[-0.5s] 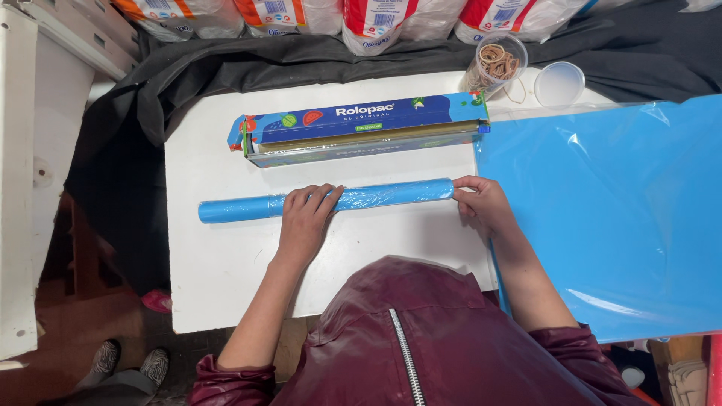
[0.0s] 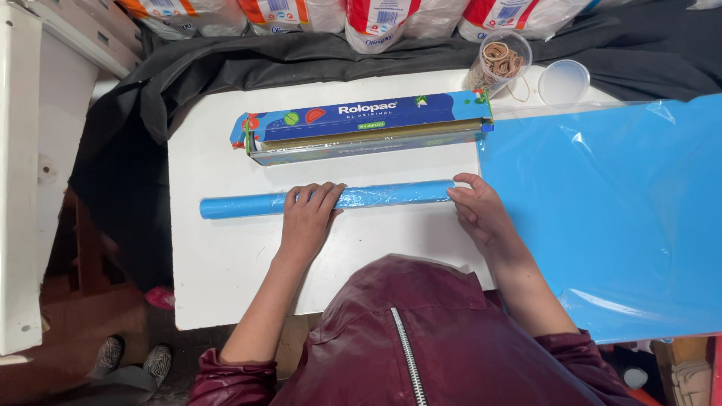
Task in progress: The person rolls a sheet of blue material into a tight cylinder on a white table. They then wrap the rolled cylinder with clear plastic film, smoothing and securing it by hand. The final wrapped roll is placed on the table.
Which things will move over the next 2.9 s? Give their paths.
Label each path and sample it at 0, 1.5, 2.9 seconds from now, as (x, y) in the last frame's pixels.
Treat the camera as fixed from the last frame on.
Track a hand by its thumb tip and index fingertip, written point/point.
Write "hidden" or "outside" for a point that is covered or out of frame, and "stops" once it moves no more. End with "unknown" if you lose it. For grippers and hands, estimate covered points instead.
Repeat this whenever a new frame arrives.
blue roll wrapped in clear film: (329, 198) (360, 201) (358, 218)
left hand: (339, 205)/(342, 185) (299, 213)/(298, 204) (142, 217)/(211, 97)
right hand: (449, 193)/(452, 183) (476, 188)/(477, 172) (602, 178)/(463, 79)

